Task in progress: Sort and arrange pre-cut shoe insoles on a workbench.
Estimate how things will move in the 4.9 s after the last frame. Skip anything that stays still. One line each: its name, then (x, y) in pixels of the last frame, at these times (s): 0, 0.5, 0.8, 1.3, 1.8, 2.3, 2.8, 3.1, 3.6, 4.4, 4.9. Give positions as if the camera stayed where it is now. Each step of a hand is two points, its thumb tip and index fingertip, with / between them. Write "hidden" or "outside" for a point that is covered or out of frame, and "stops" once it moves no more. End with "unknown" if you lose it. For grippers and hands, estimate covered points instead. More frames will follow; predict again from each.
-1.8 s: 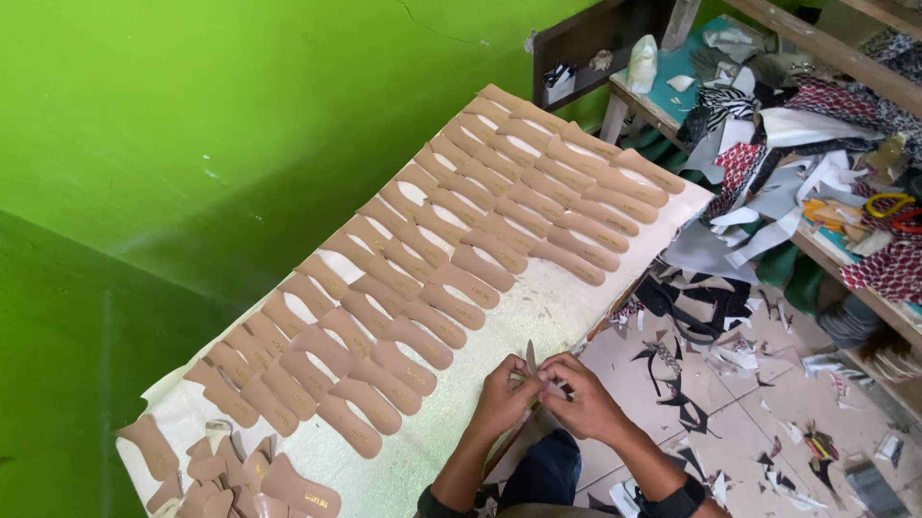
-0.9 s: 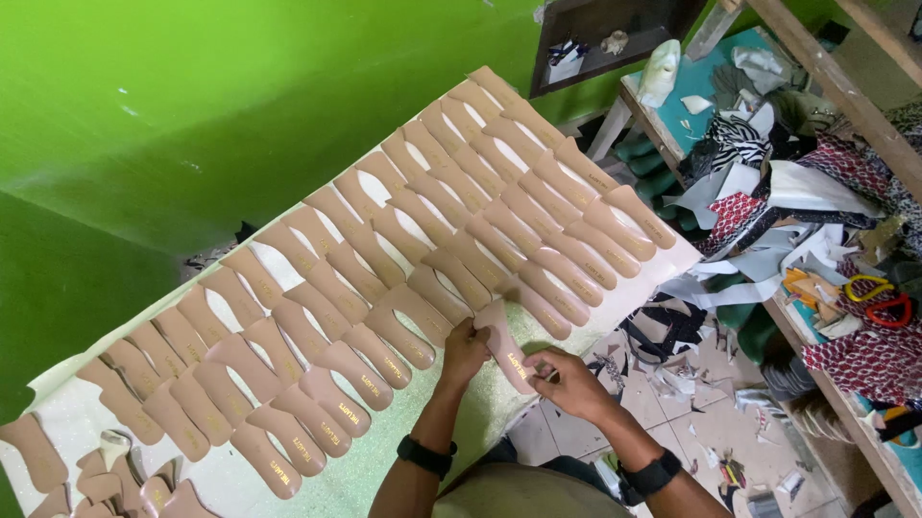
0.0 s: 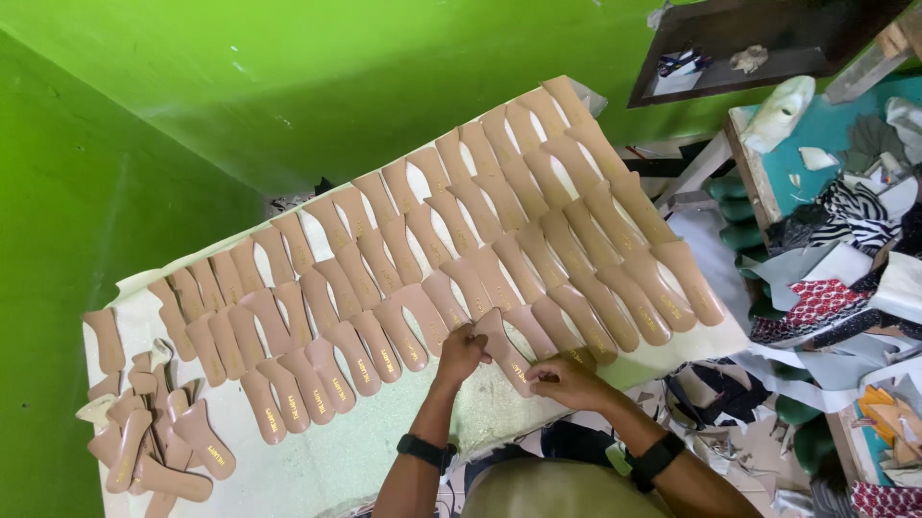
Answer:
left hand: (482, 337)/(483, 334) (482, 333)/(481, 339) (481, 330)/(480, 338) (492, 326)/(492, 325) (493, 326)/(490, 321) (498, 329)/(490, 324) (498, 328)/(493, 323) (497, 329)/(492, 323) (501, 331)/(487, 314) (457, 378)/(451, 379) outside
right hand: (532, 387)/(530, 377) (536, 379)/(534, 369) (536, 377)/(533, 369) (535, 378)/(533, 372) (538, 384)/(537, 376) (545, 392)/(541, 378) (550, 391)/(544, 377) (551, 392)/(545, 378) (550, 391)/(542, 375) (542, 399)/(543, 387) (545, 381)/(561, 362)

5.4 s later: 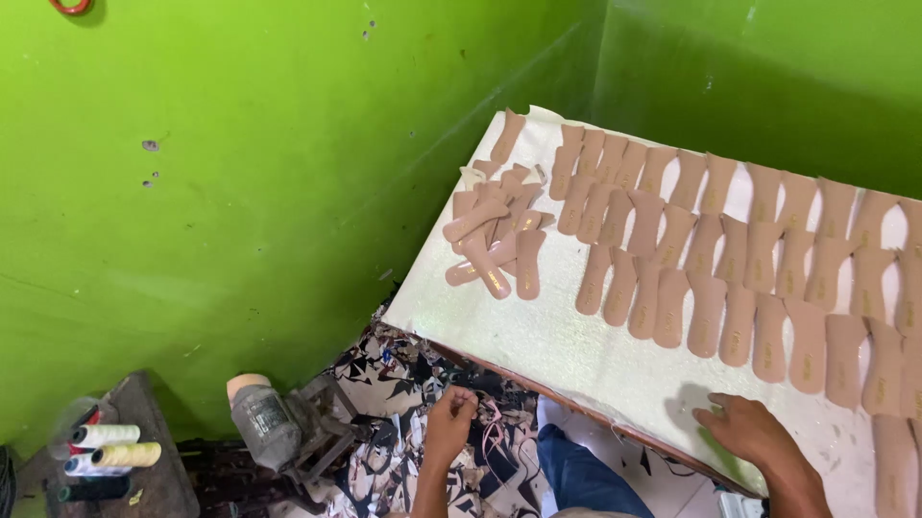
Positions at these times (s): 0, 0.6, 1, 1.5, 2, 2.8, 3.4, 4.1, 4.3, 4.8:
tan insole with cream underside: (529, 263) (529, 263) (529, 263) (547, 239) (548, 226) (552, 201) (556, 226) (545, 223) (529, 226) (522, 233)
loose pile of tan insoles: (487, 230) (487, 230) (487, 230) (508, 230) (511, 214) (505, 193) (504, 202) (509, 179) stops
left hand: (473, 400)/(473, 400) (464, 287)/(466, 290) (470, 244)/(465, 239) (489, 232)/(478, 233) (495, 207)/(497, 201) (474, 217)/(475, 213) (464, 222)/(464, 218) (485, 205)/(492, 201) (507, 216)/(516, 201) (501, 220)/(502, 216)
right hand: (697, 413)/(715, 400) (583, 301)/(584, 290) (551, 271)/(558, 260) (534, 238)/(559, 233) (540, 221)/(542, 220) (553, 196)/(556, 187) (564, 223)/(572, 211) (570, 222)/(571, 212) (556, 220)/(555, 211) (558, 229)/(559, 224)

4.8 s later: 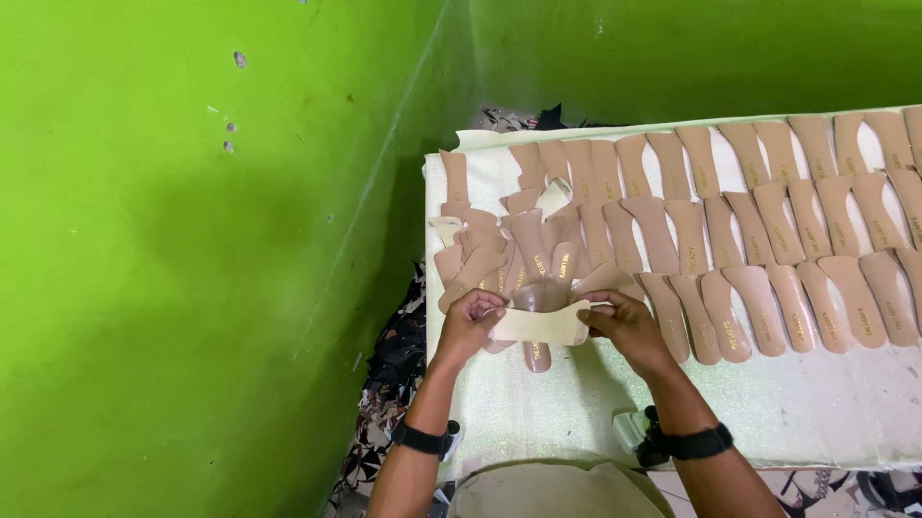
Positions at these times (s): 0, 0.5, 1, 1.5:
tan insole with cream underside: (540, 325) (532, 341) (530, 366) (535, 348)
left hand: (504, 312)/(503, 305) (513, 313)/(530, 320) (545, 336)/(543, 323) (532, 316)/(515, 318)
right hand: (585, 312)/(579, 300) (585, 310)/(579, 301) (578, 338)/(565, 326) (549, 350)/(543, 346)

